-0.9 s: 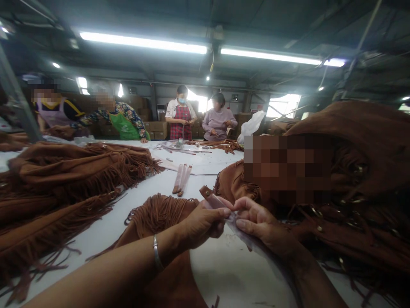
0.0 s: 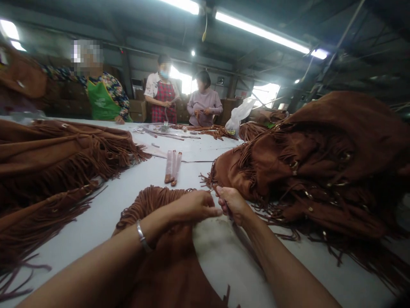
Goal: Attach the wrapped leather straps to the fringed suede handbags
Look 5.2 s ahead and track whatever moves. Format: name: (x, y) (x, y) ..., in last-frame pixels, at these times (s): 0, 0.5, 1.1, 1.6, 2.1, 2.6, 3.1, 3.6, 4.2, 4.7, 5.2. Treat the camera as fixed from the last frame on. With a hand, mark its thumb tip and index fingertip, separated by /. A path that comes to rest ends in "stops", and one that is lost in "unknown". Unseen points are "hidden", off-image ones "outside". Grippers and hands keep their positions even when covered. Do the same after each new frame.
brown fringed suede handbag: (163, 269) (165, 242) (153, 275) (157, 269) (157, 263) (157, 265) (156, 265) (156, 268) (155, 264) (155, 268) (156, 270)
plastic-wrapped leather strap: (251, 250) (248, 244) (254, 253) (244, 248) (236, 238) (234, 238) (234, 239) (234, 241) (225, 239) (230, 244) (236, 243)
left hand: (222, 214)/(213, 215) (216, 193)/(208, 195) (209, 205)/(203, 205) (206, 208)/(206, 197) (202, 207)/(206, 196) (203, 209)/(205, 200) (202, 211)/(206, 201) (202, 214)/(206, 204) (201, 206)/(202, 196) (203, 215)/(206, 206) (204, 213)/(204, 207)
right hand: (214, 185)/(216, 196) (225, 189)/(224, 196) (223, 189)/(222, 197) (216, 193)/(217, 202) (211, 195)/(210, 202) (208, 196)/(209, 205) (210, 197)/(210, 205) (209, 198)/(209, 205) (202, 200)/(206, 203) (204, 206)/(211, 208) (210, 192)/(209, 206)

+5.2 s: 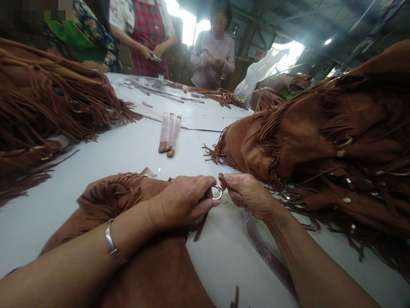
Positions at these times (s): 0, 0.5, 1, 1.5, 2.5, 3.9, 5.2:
brown fringed suede handbag: (146, 269) (147, 267) (147, 267) (144, 269) (136, 279) (122, 250) (162, 287)
plastic-wrapped leather strap: (264, 248) (260, 249) (259, 248) (260, 249) (261, 254) (285, 242) (316, 260)
left hand: (216, 201)/(216, 191) (215, 199)/(214, 191) (216, 198)/(209, 194) (216, 200)/(209, 196) (218, 210)/(217, 204) (207, 206)/(208, 179) (258, 242)/(250, 216)
right hand: (226, 171)/(222, 189) (220, 174)/(219, 190) (218, 175)/(221, 191) (220, 176)/(222, 192) (226, 189)/(229, 206) (230, 175)/(230, 195) (278, 182)/(275, 193)

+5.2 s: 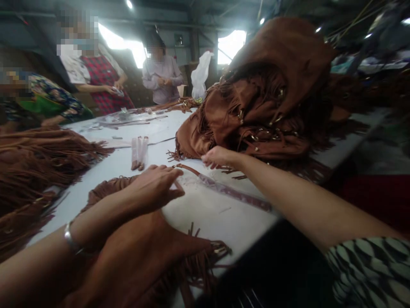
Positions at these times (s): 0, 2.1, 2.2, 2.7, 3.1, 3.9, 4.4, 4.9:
brown fringed suede handbag: (131, 252) (131, 252) (131, 252) (131, 252) (131, 252) (118, 257) (100, 240) (100, 234)
plastic-wrapped leather strap: (221, 188) (197, 158) (201, 156) (195, 159) (169, 154) (197, 174) (183, 176) (177, 179)
left hand: (184, 191)/(182, 180) (205, 183)/(213, 168) (212, 177)/(213, 172) (197, 155)/(194, 167) unknown

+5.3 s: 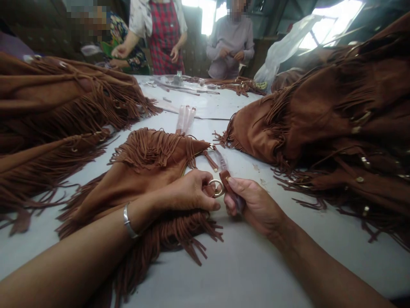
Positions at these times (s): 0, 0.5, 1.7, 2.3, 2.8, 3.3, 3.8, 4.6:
brown fringed suede handbag: (135, 190) (134, 190) (141, 188) (140, 187) (141, 185) (139, 188) (140, 187) (145, 185)
plastic-wrapped leather strap: (227, 175) (229, 178) (245, 180) (247, 184) (242, 180) (240, 179) (241, 183) (250, 180)
left hand: (219, 205)/(212, 192) (225, 206)/(222, 198) (222, 200)/(210, 198) (221, 203)/(210, 202) (219, 203)/(209, 201) (223, 207)/(210, 203) (223, 226)/(215, 220) (224, 239)/(217, 218)
right hand: (229, 178)/(227, 195) (225, 182)/(221, 196) (239, 204)/(249, 215) (233, 212)/(246, 222) (229, 207)/(240, 215) (229, 204)/(243, 211) (237, 223)/(242, 226) (242, 221)/(242, 222)

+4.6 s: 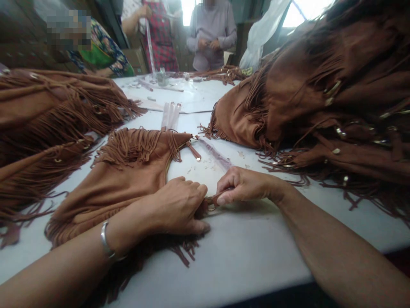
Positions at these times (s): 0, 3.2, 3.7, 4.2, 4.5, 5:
brown fringed suede handbag: (125, 184) hidden hidden (34, 103) stops
brown fringed suede handbag: (372, 30) hidden (133, 205) (137, 199) (144, 196) (153, 175)
right hand: (220, 205)/(224, 207) (242, 162)/(239, 160) unknown

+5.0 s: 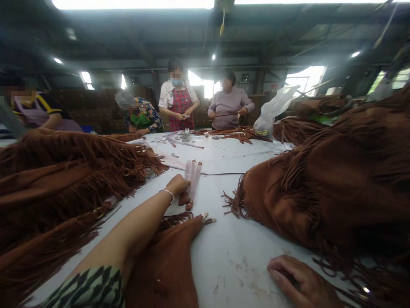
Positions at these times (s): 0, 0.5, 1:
plastic-wrapped leather strap: (186, 180) (185, 178) outside
left hand: (189, 179)/(185, 179) (192, 181)/(188, 182) (244, 286)/(241, 292)
right hand: (270, 270)/(270, 277) (275, 271)/(272, 279) (296, 292)/(304, 244)

